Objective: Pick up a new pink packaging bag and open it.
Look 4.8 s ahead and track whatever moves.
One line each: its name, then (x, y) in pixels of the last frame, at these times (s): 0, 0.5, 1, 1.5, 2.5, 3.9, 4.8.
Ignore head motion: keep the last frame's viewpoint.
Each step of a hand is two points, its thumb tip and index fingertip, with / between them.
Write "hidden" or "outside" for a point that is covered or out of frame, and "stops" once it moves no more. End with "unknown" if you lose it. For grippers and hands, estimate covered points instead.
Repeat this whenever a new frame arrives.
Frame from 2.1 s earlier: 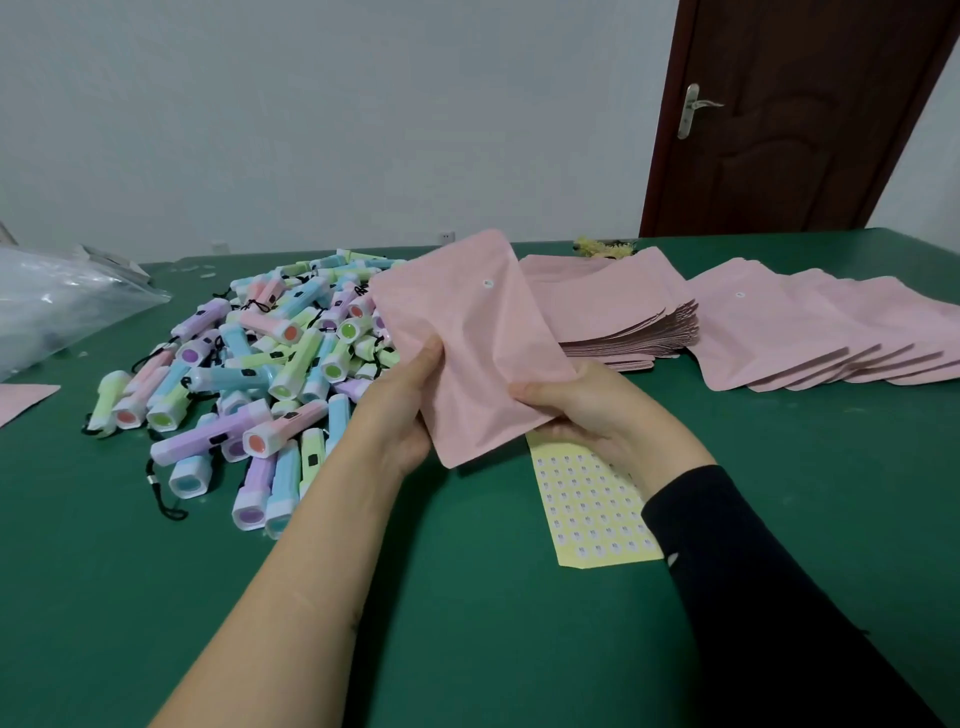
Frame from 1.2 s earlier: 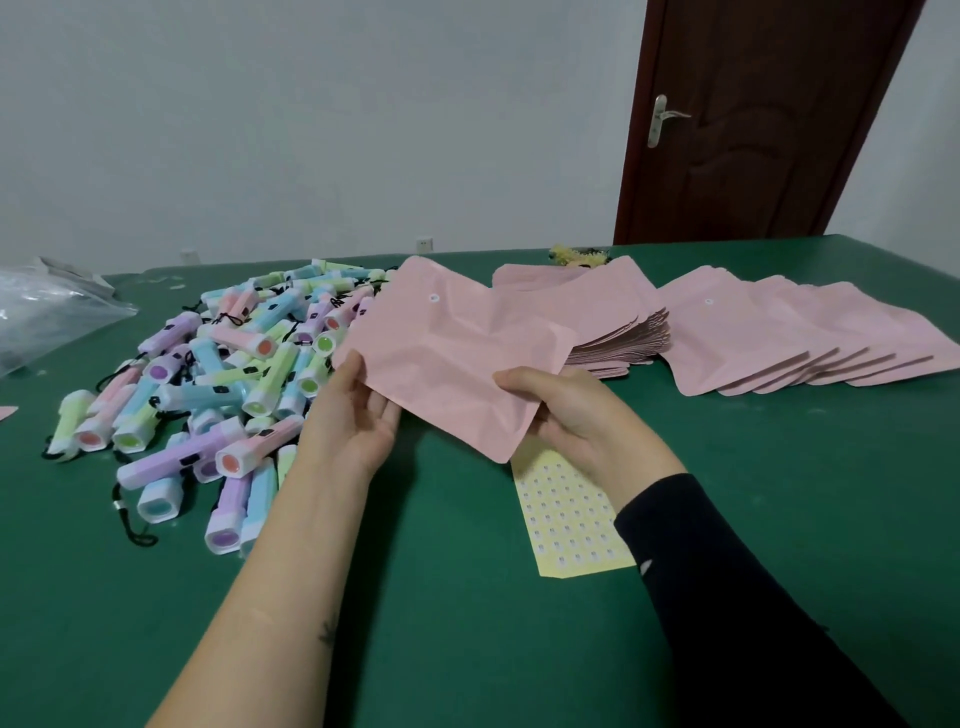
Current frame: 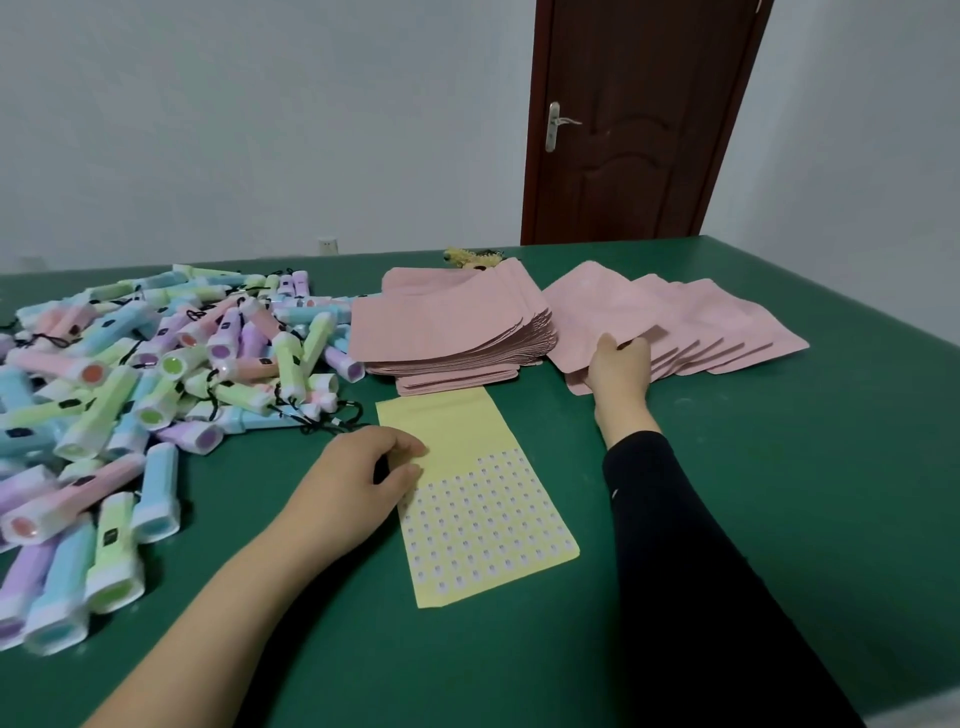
pink packaging bag with sticker: (600, 314) (599, 315) (593, 311) (600, 316) (582, 323) stops
pink packaging bag: (439, 318) (439, 318) (439, 318) (439, 318) (404, 315) (275, 325) (263, 350)
left hand: (412, 461)/(427, 451) (416, 466)/(428, 449) (418, 465)/(430, 448) (417, 466)/(429, 445) (413, 462)/(415, 435) (351, 399)/(335, 365) (361, 386)/(343, 347)
right hand: (611, 342)/(609, 342) (611, 354)/(660, 333) (592, 360)/(630, 319) (620, 339)/(655, 309) (508, 334)/(503, 298) (394, 304)/(341, 319) (394, 305)/(349, 316)

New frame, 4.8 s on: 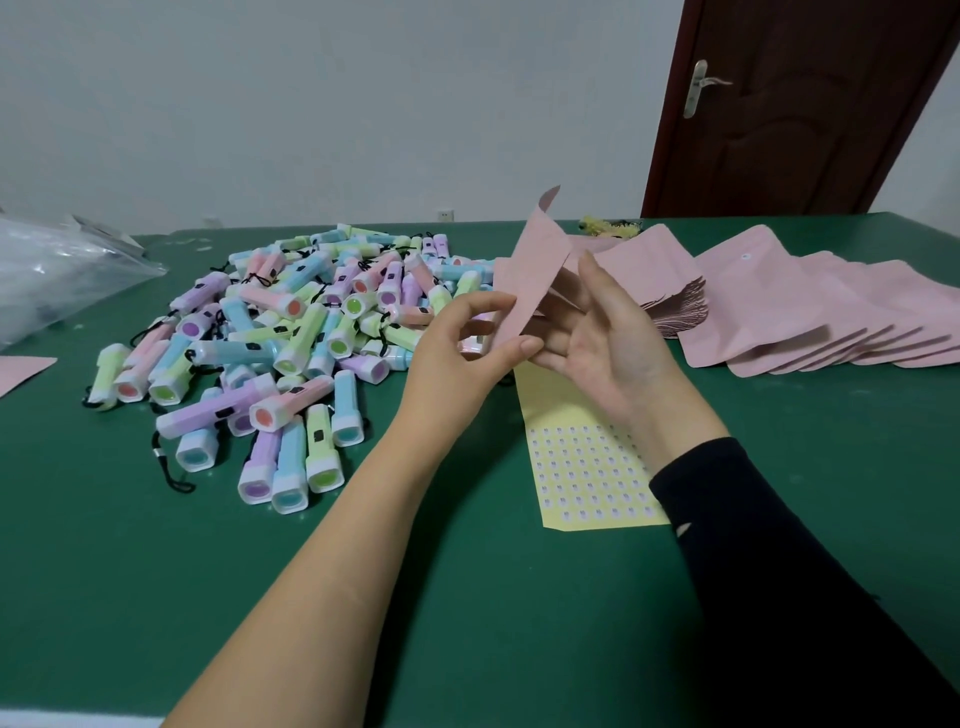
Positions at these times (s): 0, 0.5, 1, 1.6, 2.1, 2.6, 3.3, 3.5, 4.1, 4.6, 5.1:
pink packaging bag: (531, 270) (530, 264) (527, 267) (513, 262) (515, 280) (513, 270) (532, 283) (537, 280) (483, 284) (475, 289) (510, 295)
left hand: (530, 334)/(514, 297) (517, 318)/(513, 294) (515, 318)/(511, 295) (496, 309)/(508, 294) (498, 323)/(501, 334) (496, 321)/(505, 325) (484, 310)/(499, 330) (518, 332)/(522, 337) (503, 309)/(543, 286) (491, 352)/(494, 297) (478, 307)/(502, 283)
right hand: (572, 258)/(526, 268) (525, 308)/(510, 273) (522, 305)/(510, 278) (509, 307)/(498, 277) (524, 327)/(523, 348) (522, 314)/(524, 342) (536, 308)/(523, 328) (533, 325)/(525, 286) (514, 358)/(498, 268) (518, 353)/(492, 281) (570, 345)/(551, 262)

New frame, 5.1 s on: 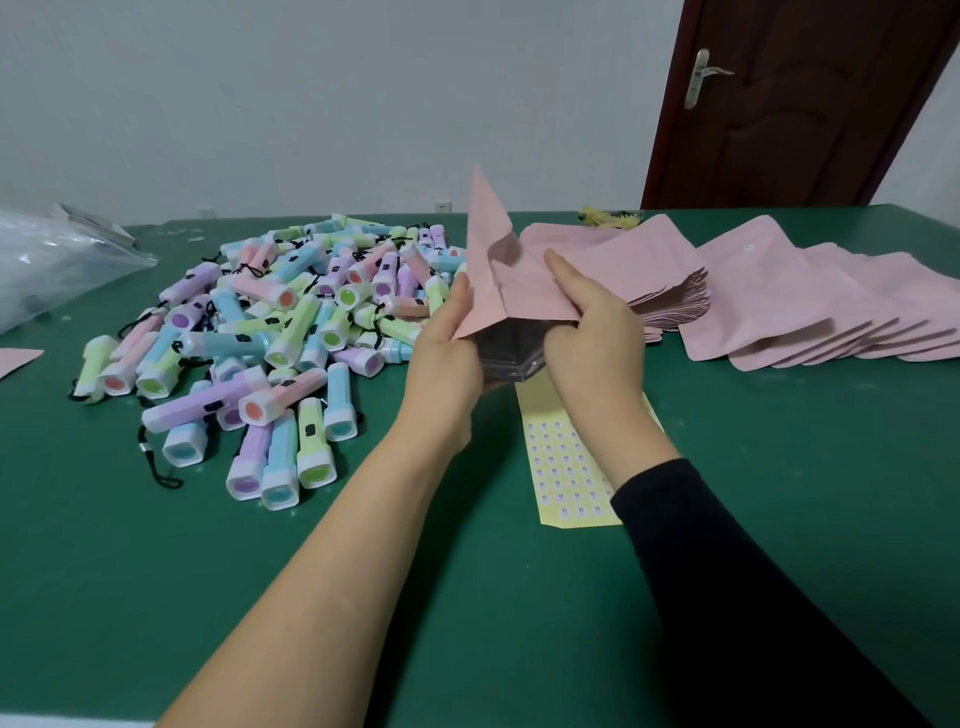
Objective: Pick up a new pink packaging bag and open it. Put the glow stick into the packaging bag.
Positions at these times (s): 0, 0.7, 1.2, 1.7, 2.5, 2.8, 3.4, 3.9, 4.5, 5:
pink packaging bag: (507, 285) (489, 294) (497, 295) (483, 282) (407, 261) (349, 253) (374, 259) (421, 277) (441, 259) (450, 255)
light blue glow stick flashlight: (339, 401) (339, 401) (339, 401) (339, 401) hidden hidden (503, 287) (476, 237) (454, 272) (441, 293)
left hand: (475, 298)/(499, 273) (508, 296)/(563, 328) (496, 301)/(534, 314) (485, 287)/(492, 295) (395, 259)/(444, 267) (285, 235)/(398, 236) (297, 238)/(429, 245) (355, 248)/(481, 259) (383, 256)/(486, 259) (371, 243)/(513, 251)
right hand: (569, 337)/(550, 251) (558, 346)/(502, 263) (519, 316)/(558, 269) (467, 307)/(470, 348) (500, 316)/(496, 297) (370, 428)/(362, 410) (534, 275)/(544, 253) (525, 225)/(550, 207) (445, 301)/(432, 290) (587, 304)/(581, 253)

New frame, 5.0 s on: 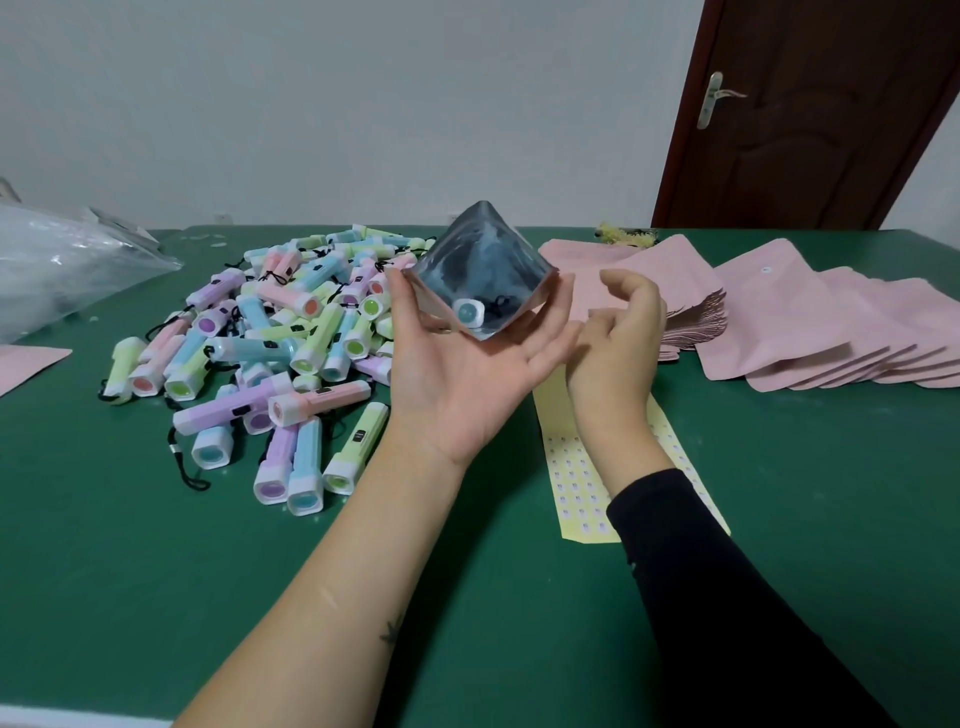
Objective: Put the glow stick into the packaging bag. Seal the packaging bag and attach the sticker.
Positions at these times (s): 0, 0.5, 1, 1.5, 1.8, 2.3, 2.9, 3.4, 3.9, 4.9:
pink packaging bag: (480, 272) (525, 254) (564, 278) (530, 273) (531, 275) (511, 291) (522, 329) (522, 343) (513, 365) (516, 386)
left hand: (405, 258)/(541, 269) (427, 235)/(553, 285) (521, 359)/(514, 341) (497, 342)/(496, 321) (502, 358)/(503, 333) (505, 353)/(495, 333) (508, 357)/(506, 345) (513, 356)/(508, 345) (516, 336)/(505, 339) (499, 350)/(499, 360)
right hand: (610, 322)/(605, 272) (580, 311)/(565, 310) (613, 272)/(596, 301) (550, 328)/(554, 317) (548, 332)/(548, 318) (530, 352)/(530, 336) (525, 348)/(532, 343) (531, 331)/(534, 336) (515, 348)/(520, 341) (508, 352)/(513, 339)

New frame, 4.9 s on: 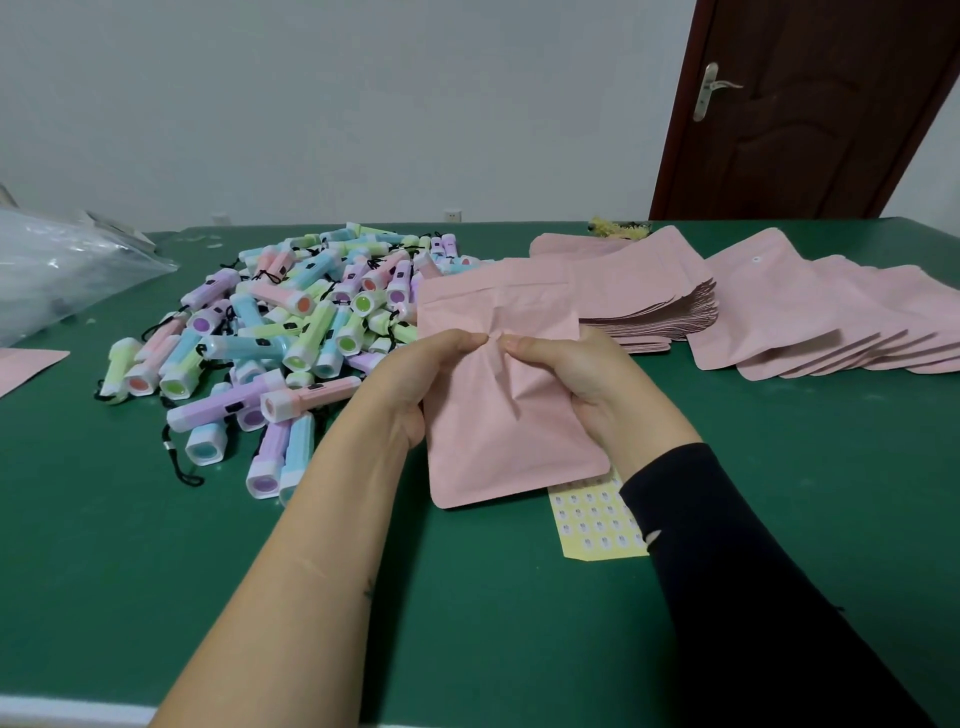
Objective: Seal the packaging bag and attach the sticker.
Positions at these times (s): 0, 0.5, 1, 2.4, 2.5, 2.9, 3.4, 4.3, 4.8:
pink packaging bag: (506, 378) (505, 375) (507, 380) (492, 388) (497, 389) (518, 395) (514, 407) (510, 416) (499, 425)
left hand: (487, 343)/(488, 353) (481, 336)/(471, 339) (487, 340)/(479, 333) (419, 295)/(431, 315) (431, 299)/(440, 314) (452, 324)/(445, 323) (462, 334)/(452, 325) (472, 325)/(464, 329) (468, 321)/(465, 330)
right hand: (496, 345)/(502, 332) (496, 338)/(505, 333) (495, 348)/(504, 339) (480, 349)/(494, 341) (484, 350)/(497, 341) (502, 361)/(510, 347) (496, 371)/(503, 351) (486, 379)/(496, 360) (478, 389)/(480, 363)

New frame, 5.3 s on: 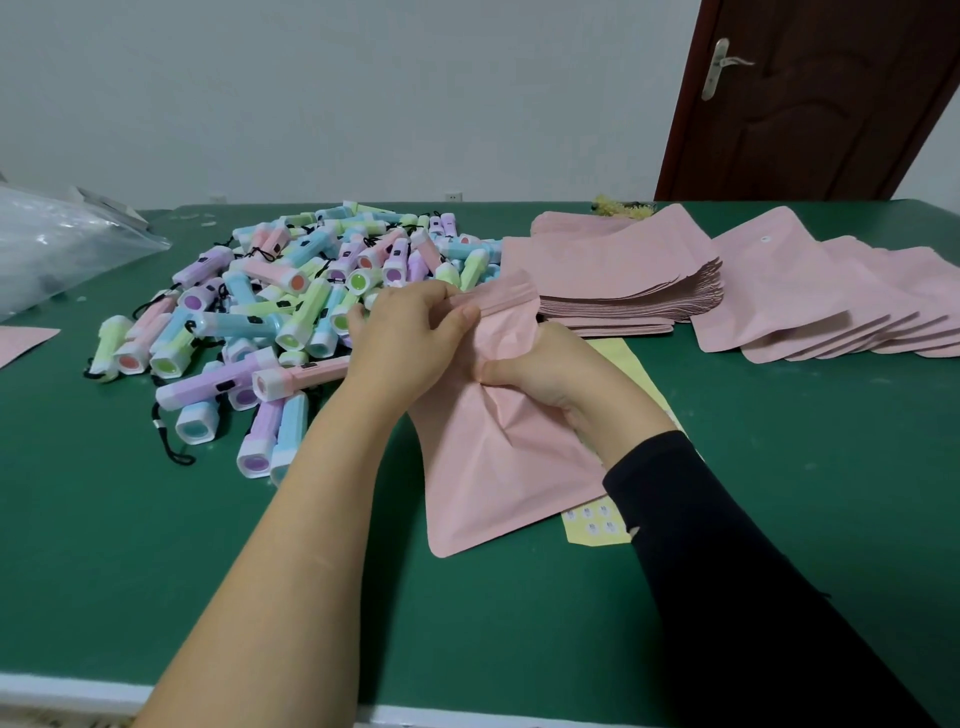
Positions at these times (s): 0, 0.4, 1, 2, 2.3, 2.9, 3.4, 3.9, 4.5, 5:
pink packaging bag: (487, 411) (487, 420) (484, 431) (486, 420) (486, 417) (497, 406) (508, 392) (513, 378) (525, 331) (535, 306)
left hand: (470, 296)/(458, 314) (484, 299)/(471, 318) (497, 291)/(500, 299) (464, 311)/(463, 328) (466, 306)/(445, 339) (455, 318)/(432, 344) (447, 317)/(436, 342) (443, 300)/(430, 330) (489, 301)/(493, 325) (511, 357)/(507, 336)
right hand: (469, 373)/(476, 354) (461, 378)/(471, 357) (460, 390)/(470, 384) (470, 377)/(476, 363) (466, 374)/(474, 359) (480, 363)/(493, 351) (487, 355)/(495, 336) (500, 339)/(510, 324) (524, 282)/(541, 290) (566, 244)/(564, 278)

